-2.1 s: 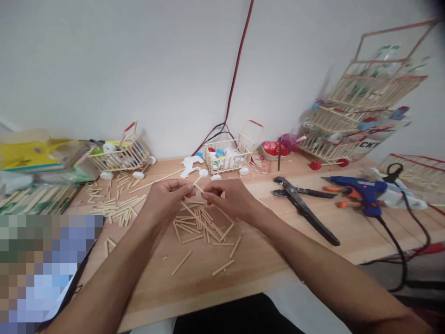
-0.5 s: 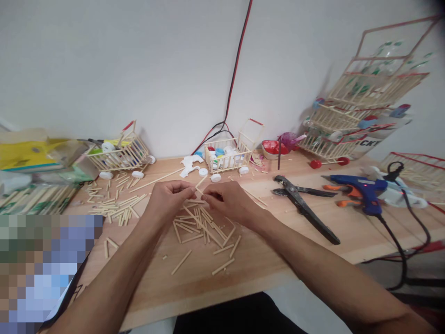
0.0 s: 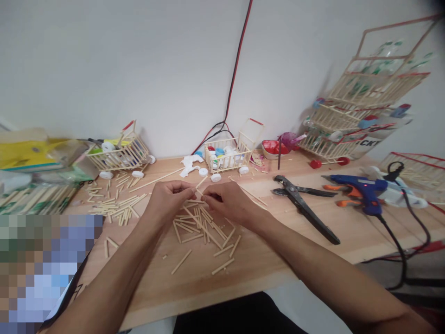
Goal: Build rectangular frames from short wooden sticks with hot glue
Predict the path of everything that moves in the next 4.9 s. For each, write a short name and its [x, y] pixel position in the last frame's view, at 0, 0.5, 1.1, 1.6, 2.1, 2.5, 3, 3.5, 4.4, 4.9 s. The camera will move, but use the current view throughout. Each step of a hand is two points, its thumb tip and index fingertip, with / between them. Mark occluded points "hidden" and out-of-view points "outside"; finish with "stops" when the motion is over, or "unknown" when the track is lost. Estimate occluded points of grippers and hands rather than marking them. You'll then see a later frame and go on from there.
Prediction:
rectangular wooden stick frame: [207, 210] [207, 205] [207, 207] [208, 208] [207, 208] [207, 208] [207, 208] [200, 194] [186, 173] [195, 176]
left hand: [197, 191]/[197, 194] [198, 187]/[198, 193] [198, 189]/[196, 194] [197, 191]/[197, 196] [199, 192]/[198, 197] [196, 193]/[197, 198] [197, 193]/[197, 197] [181, 181]/[181, 185] [163, 170]/[161, 168] [172, 173]/[171, 173]
right hand: [208, 197]/[212, 207] [208, 193]/[208, 202] [206, 193]/[205, 201] [208, 194]/[206, 203] [209, 195]/[207, 206] [209, 196]/[211, 208] [208, 194]/[211, 207] [212, 184]/[213, 193] [214, 166]/[209, 178] [220, 168]/[217, 172]

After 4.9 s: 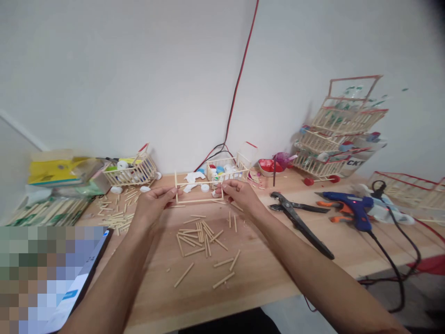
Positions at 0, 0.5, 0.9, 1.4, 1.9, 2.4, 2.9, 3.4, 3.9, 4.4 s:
rectangular wooden stick frame: [199, 192] [199, 194] [191, 196] [190, 198] [190, 200] [182, 202] [182, 204] [182, 203] [194, 202] [194, 202]
left hand: [179, 189]/[178, 189] [180, 192]/[178, 192] [178, 195]/[174, 196] [177, 197]/[172, 197] [181, 198]/[175, 201] [183, 201]/[175, 203] stops
right hand: [221, 185]/[218, 188] [221, 187]/[217, 189] [222, 190]/[220, 192] [203, 218]/[200, 215] [201, 197]/[203, 202] [192, 201]/[191, 202] [189, 204]/[190, 208] [194, 201]/[194, 204] [215, 198]/[218, 203] [216, 198]/[216, 201]

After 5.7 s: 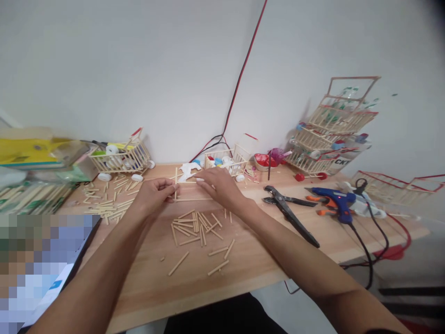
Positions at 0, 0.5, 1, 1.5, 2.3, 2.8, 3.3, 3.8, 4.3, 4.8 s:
rectangular wooden stick frame: [193, 190] [193, 191] [194, 192] [195, 194] [201, 198] [201, 199] [202, 199] [203, 199] [192, 180] [196, 183]
left hand: [182, 186]/[179, 190] [177, 185]/[178, 182] [180, 184]/[181, 184] [180, 183]/[181, 183] [191, 187]/[192, 189] [191, 189]/[193, 189] [191, 189]/[192, 192] [191, 189]/[192, 192] [171, 176]/[169, 176] [175, 179]/[174, 179]
right hand: [198, 182]/[193, 178] [197, 184]/[195, 184] [199, 186]/[198, 190] [198, 186]/[199, 191] [201, 188]/[202, 197] [201, 190]/[201, 197] [201, 190]/[201, 196] [202, 187]/[205, 199] [219, 163]/[211, 180] [217, 169]/[209, 173]

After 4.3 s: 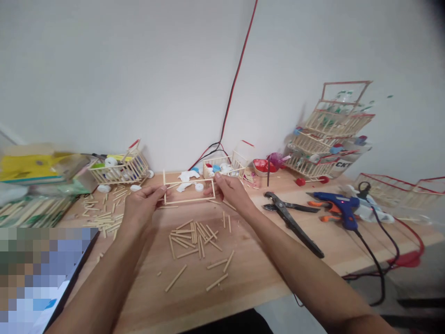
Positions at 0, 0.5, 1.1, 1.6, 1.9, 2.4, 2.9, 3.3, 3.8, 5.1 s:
rectangular wooden stick frame: [189, 190] [193, 193] [200, 186] [200, 186] [199, 186] [195, 195] [197, 196] [197, 197] [197, 196] [200, 190]
left hand: [168, 187]/[167, 187] [172, 190]/[172, 189] [184, 195]/[180, 196] [185, 197]/[182, 201] [180, 189]/[182, 190] [175, 189]/[174, 189] [178, 190]/[178, 193] [178, 191]/[178, 194] [178, 192]/[179, 196] [182, 192]/[182, 196]
right hand: [215, 172]/[208, 188] [214, 178]/[206, 182] [220, 174]/[214, 179] [219, 172]/[214, 177] [219, 173]/[212, 178] [212, 176]/[206, 183] [215, 175]/[208, 185] [214, 176]/[208, 185] [214, 178]/[209, 185] [219, 174]/[214, 181]

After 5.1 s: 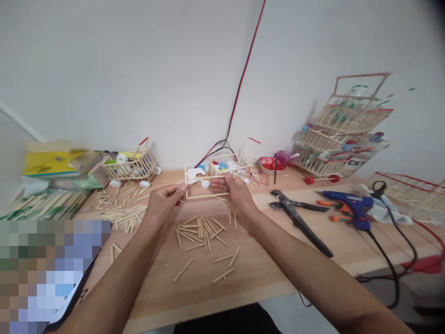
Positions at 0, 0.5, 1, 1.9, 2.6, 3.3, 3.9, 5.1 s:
rectangular wooden stick frame: [207, 186] [206, 187] [205, 188] [208, 185] [205, 180] [198, 175] [198, 175] [208, 184]
left hand: [189, 187]/[189, 192] [190, 188]/[189, 195] [184, 187]/[185, 183] [185, 187]/[189, 185] [187, 189]/[184, 186] [181, 187]/[179, 184] [179, 186]/[176, 184] [184, 183]/[185, 184]

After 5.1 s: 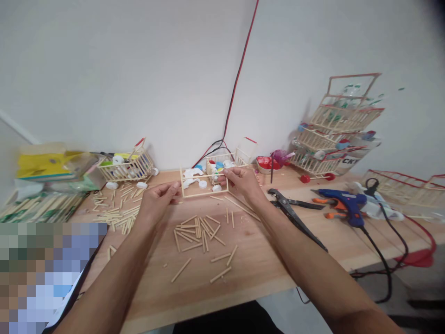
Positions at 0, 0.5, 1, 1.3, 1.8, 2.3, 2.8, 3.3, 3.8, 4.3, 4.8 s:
rectangular wooden stick frame: [204, 185] [199, 192] [218, 166] [221, 163] [188, 181] [177, 181] stops
crumpled white tissue: [191, 174] [191, 174] [191, 174] [192, 174] [191, 204] [192, 206] [192, 206] [184, 215] stops
left hand: [181, 184]/[182, 185] [177, 182]/[179, 186] [179, 187]/[182, 177] [190, 187]/[197, 181] [183, 218]/[190, 213] [189, 223]/[194, 219] [188, 223]/[193, 219] [170, 203]/[173, 208] [165, 186]/[170, 187] [166, 187]/[170, 183] [165, 188]/[167, 177]
right hand: [221, 169]/[221, 176] [216, 175]/[215, 182] [236, 157]/[235, 164] [240, 154]/[238, 159] [204, 165]/[203, 174] [188, 175]/[191, 172] unknown

